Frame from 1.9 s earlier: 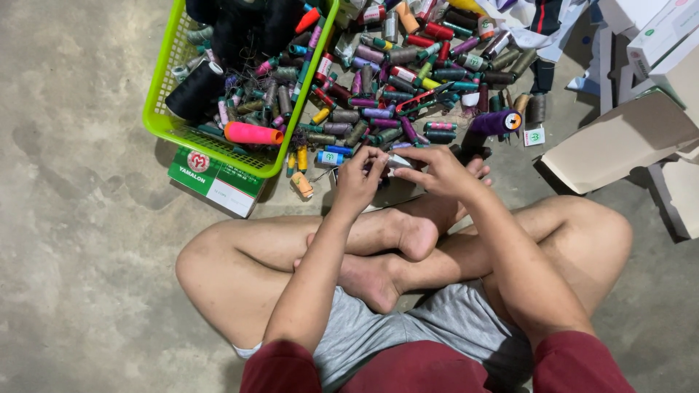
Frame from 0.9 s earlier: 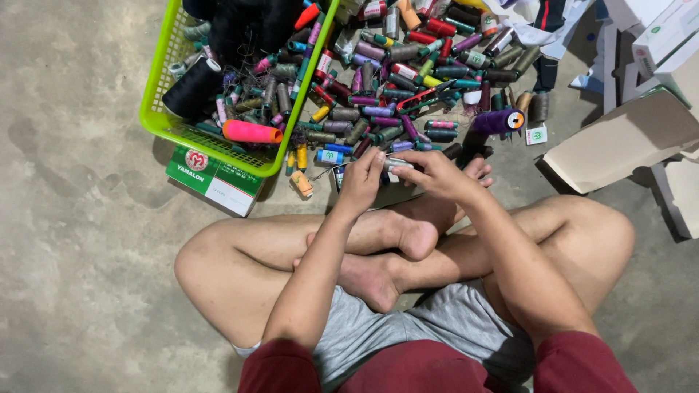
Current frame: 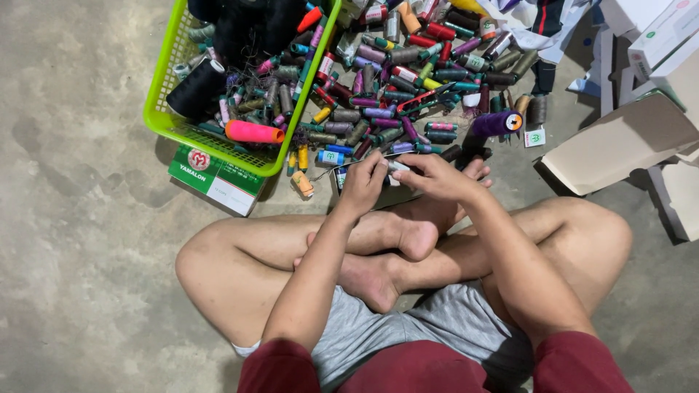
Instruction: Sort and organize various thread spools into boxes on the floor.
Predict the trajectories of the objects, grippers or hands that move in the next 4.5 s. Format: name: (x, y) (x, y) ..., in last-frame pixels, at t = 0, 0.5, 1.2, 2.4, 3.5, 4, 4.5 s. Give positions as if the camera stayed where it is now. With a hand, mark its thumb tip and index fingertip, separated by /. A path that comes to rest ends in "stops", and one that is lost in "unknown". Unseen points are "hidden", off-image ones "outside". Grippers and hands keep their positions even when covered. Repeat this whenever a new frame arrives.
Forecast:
grey thread spool with white-green label: (399, 168) (400, 169) (407, 151) (395, 149) (401, 154) (408, 171) (405, 171)
left hand: (385, 161)/(383, 173) (385, 159)/(384, 173) (385, 154)/(390, 141) (386, 156)/(380, 136) (387, 157)/(387, 143) (402, 173)/(406, 161) (400, 170)/(393, 176)
right hand: (395, 174)/(399, 179) (389, 176)/(391, 167) (399, 157)/(399, 147) (406, 155)/(402, 139) (401, 165)/(399, 144) (402, 183)/(416, 174) (399, 181)/(409, 179)

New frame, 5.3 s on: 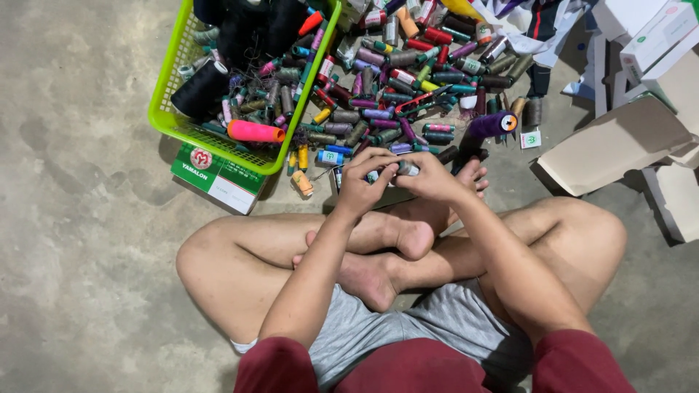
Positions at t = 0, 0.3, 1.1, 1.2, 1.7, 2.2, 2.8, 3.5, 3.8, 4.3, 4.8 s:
grey thread spool with white-green label: (405, 168) (403, 165) (400, 160) (398, 157) (392, 146) (386, 150) (381, 149) (387, 143) (384, 150) (389, 154) (382, 157)
left hand: (396, 163)/(400, 157) (399, 162)/(399, 152) (394, 158)/(394, 145) (392, 156)/(391, 144) (394, 160)/(388, 139) (395, 161)/(388, 128) (388, 157)/(380, 138) (380, 149)/(374, 138) (379, 150)/(374, 138) (391, 179)/(384, 129) (397, 175)/(387, 129)
right hand: (395, 178)/(392, 174) (395, 177)/(392, 161) (405, 167)/(394, 166) (403, 168)/(394, 164) (399, 153)/(400, 135) (395, 153)/(395, 140) (395, 148)/(400, 138) (395, 151)/(398, 135) (390, 162)/(393, 134) (387, 163)/(390, 131) (389, 157)/(388, 141)

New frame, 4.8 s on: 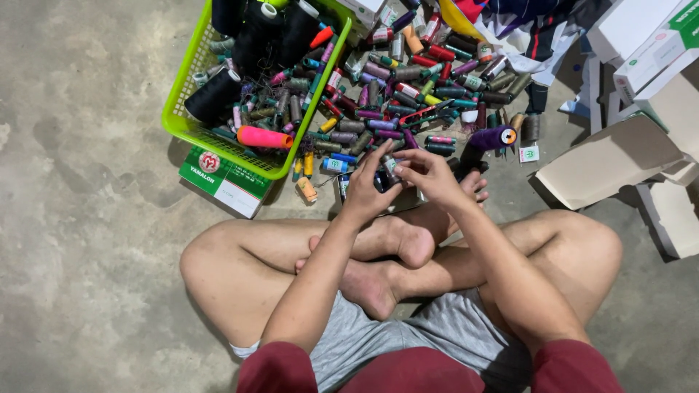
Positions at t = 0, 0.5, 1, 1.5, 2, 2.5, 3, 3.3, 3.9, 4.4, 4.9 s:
grey thread spool with white-green label: (391, 166) (433, 139) (452, 25) stops
left hand: (402, 185)/(394, 141) (358, 151)/(334, 129) (353, 148)/(347, 135) (412, 162)/(403, 122) (398, 171)/(385, 137) (366, 146)/(355, 135) (345, 149)/(342, 150) (341, 126)/(342, 119) (361, 111)/(358, 102) (399, 130)/(406, 116) (409, 96)/(417, 83)
right hand: (394, 169)/(393, 153) (435, 138)/(435, 139) (418, 148)/(416, 136) (441, 141)/(415, 127) (466, 165)/(417, 146) (419, 184)/(402, 163) (412, 148)/(416, 141) (417, 135)/(420, 133) (403, 143)/(402, 140) (438, 118)/(439, 111) (434, 118)/(436, 112)

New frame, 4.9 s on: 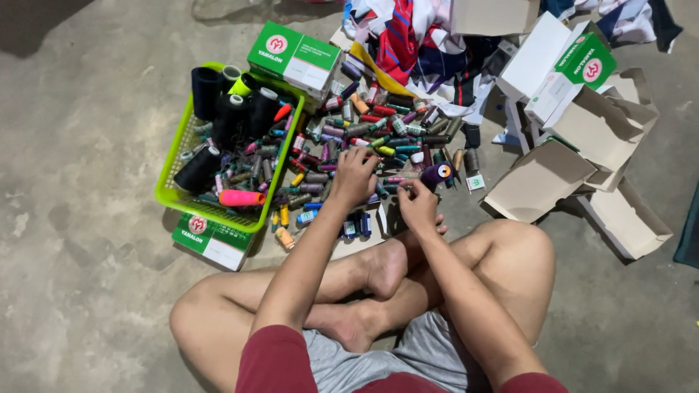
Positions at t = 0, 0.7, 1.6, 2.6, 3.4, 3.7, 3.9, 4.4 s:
thin dark blue thread spool: hidden hidden hidden (354, 156) (352, 250) (351, 253) (355, 250) (381, 228)
left hand: (373, 176)/(378, 165) (405, 144)/(407, 129) (453, 169)/(452, 164) (363, 154)/(362, 154) (344, 239)/(341, 235) (347, 242)/(349, 232) (349, 246)/(348, 237) (314, 226)/(312, 220)
right hand: (400, 192)/(400, 187) (398, 192)/(397, 189) (451, 198)/(452, 195) (488, 159)/(490, 155) (363, 244)/(358, 230) (364, 244)/(359, 232) (359, 246)/(357, 233) (381, 219)/(388, 211)

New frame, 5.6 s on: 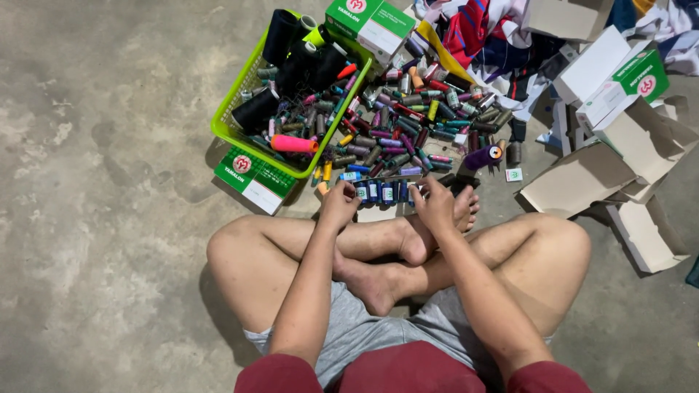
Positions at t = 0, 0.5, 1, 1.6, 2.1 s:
left hand: (361, 199)/(354, 192) (359, 201)/(351, 191) (358, 200)/(351, 195) (360, 187)/(365, 183) (354, 172)/(352, 169)
right hand: (409, 188)/(418, 184) (409, 204)/(421, 186) (403, 205)/(413, 186) (412, 195)/(419, 194) (413, 192)/(418, 193)

